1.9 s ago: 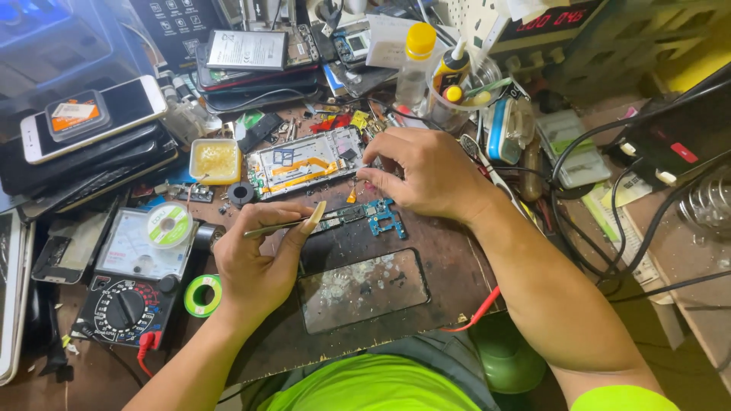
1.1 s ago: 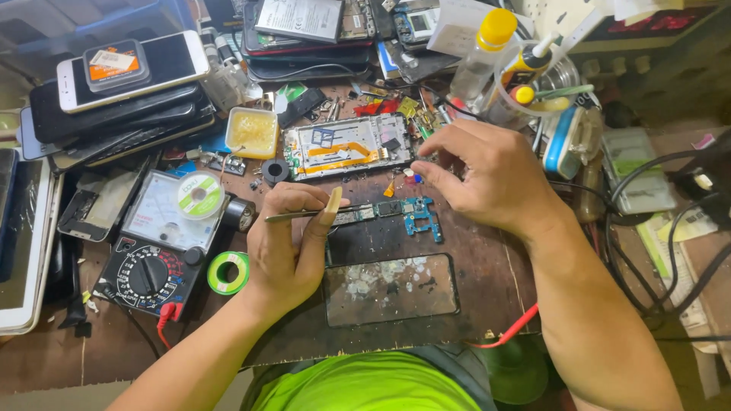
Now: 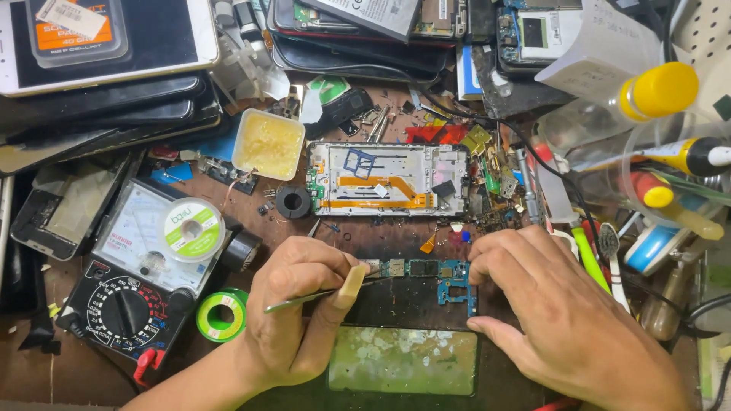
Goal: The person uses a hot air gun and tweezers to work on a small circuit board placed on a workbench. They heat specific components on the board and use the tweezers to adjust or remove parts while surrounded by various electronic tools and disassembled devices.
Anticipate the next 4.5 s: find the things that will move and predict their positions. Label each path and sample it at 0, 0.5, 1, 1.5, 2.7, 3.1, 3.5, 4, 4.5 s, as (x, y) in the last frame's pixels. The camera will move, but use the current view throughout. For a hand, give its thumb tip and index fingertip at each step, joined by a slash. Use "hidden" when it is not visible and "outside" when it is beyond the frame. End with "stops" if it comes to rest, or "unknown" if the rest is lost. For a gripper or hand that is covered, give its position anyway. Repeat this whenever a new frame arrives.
metal tweezers: (320, 295) (320, 308) (321, 320) (322, 315) (325, 311) (325, 311) (324, 305) (342, 305) (341, 297)
left hand: (351, 280)/(335, 285) (352, 289)/(330, 299) (345, 306)/(329, 316) (346, 302)/(328, 309) (350, 299)/(331, 308) (351, 299)/(331, 308) (346, 294)/(331, 298) (354, 297)/(346, 301) (352, 292)/(347, 296)
right hand: (470, 326)/(483, 287) (475, 331)/(488, 287) (475, 337)/(488, 282) (470, 343)/(481, 277) (472, 333)/(484, 268) (474, 335)/(483, 269) (474, 337)/(483, 266) (475, 336)/(482, 265) (464, 340)/(477, 261)

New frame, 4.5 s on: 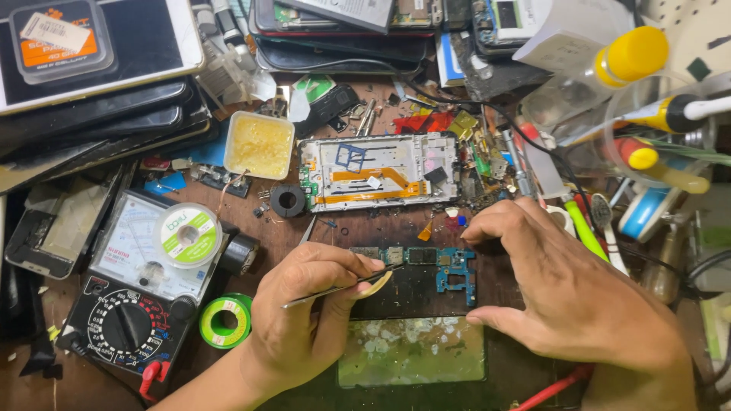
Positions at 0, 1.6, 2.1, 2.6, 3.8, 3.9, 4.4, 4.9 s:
black hot air gun: hidden hidden hidden (650, 254) (600, 276) stops
left hand: (353, 280)/(348, 283) (350, 283)/(339, 286) (355, 286)/(346, 287) (366, 290)/(355, 282) (368, 279)/(361, 266) stops

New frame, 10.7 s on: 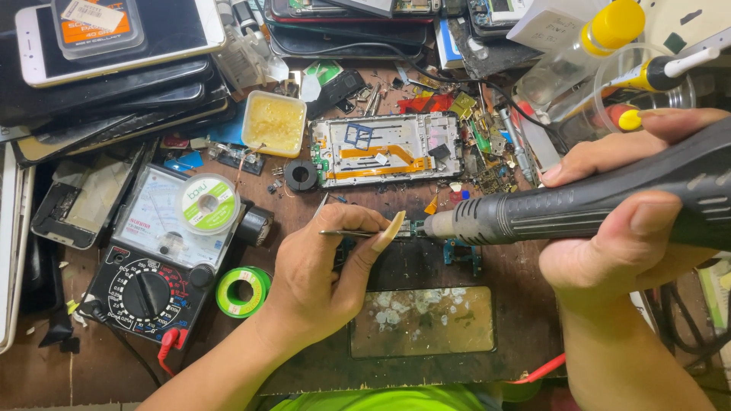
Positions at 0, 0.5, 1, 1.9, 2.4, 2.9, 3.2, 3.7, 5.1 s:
black hot air gun: (591, 209) (651, 197) (643, 200) (595, 208) (590, 208) (593, 209) (596, 209) (596, 210) (562, 218)
right hand: (651, 197)/(565, 196) (659, 197)/(563, 203) (683, 199)/(570, 191) (684, 203)/(570, 187) (682, 201)/(580, 189) (681, 206)/(579, 188) (684, 209)/(578, 187) (689, 205)/(574, 184) (666, 218)/(605, 188)

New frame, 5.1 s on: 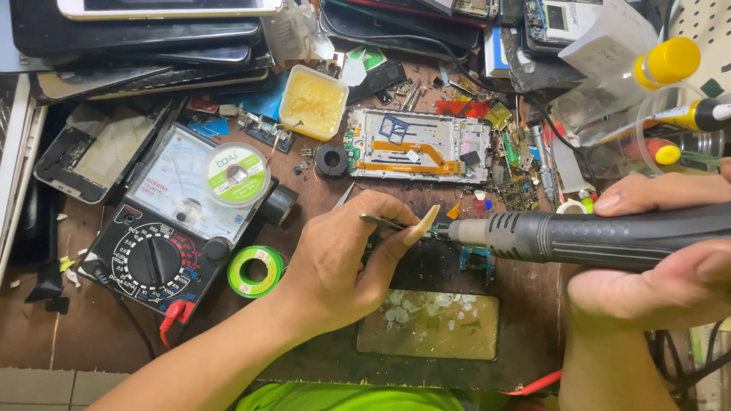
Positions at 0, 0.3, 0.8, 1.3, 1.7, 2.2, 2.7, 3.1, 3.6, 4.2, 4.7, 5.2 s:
black hot air gun: (600, 239) (599, 239) (600, 238) (600, 238) (601, 238) (601, 236) (602, 235) (603, 236) (604, 235) (608, 236) (613, 236) (622, 236)
left hand: (409, 232)/(405, 221) (413, 232)/(407, 222) (413, 233)/(406, 223) (411, 230)/(407, 222) (414, 232)/(407, 222) (411, 231)/(405, 221) (411, 231)/(405, 221) (406, 228)/(402, 220) (399, 222)/(393, 213) (396, 218)/(388, 205) (400, 221)/(392, 209) (403, 222)/(394, 209)
right hand: (720, 251)/(641, 215) (726, 250)/(646, 222) (730, 248)/(645, 225) outside/(646, 224) (726, 246)/(649, 221) (728, 247)/(640, 213) (730, 245)/(645, 212) (730, 247)/(639, 203) (729, 242)/(636, 207) outside/(622, 215) outside/(617, 214) outside/(617, 223)

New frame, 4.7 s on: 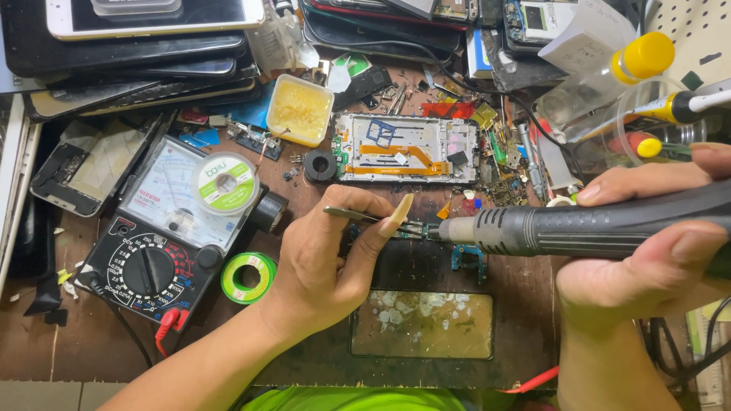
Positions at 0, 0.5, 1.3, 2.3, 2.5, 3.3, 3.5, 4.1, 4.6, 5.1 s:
black hot air gun: (594, 229) (602, 229) (614, 229) (627, 225) stops
left hand: (387, 223)/(378, 212) (390, 224)/(380, 211) (396, 229)/(389, 217) stops
right hand: (704, 234)/(599, 208) (703, 226)/(599, 217) (689, 220)/(592, 224) (701, 215)/(591, 211) (692, 216)/(586, 207) (697, 217)/(588, 206) (701, 213)/(593, 211) stops

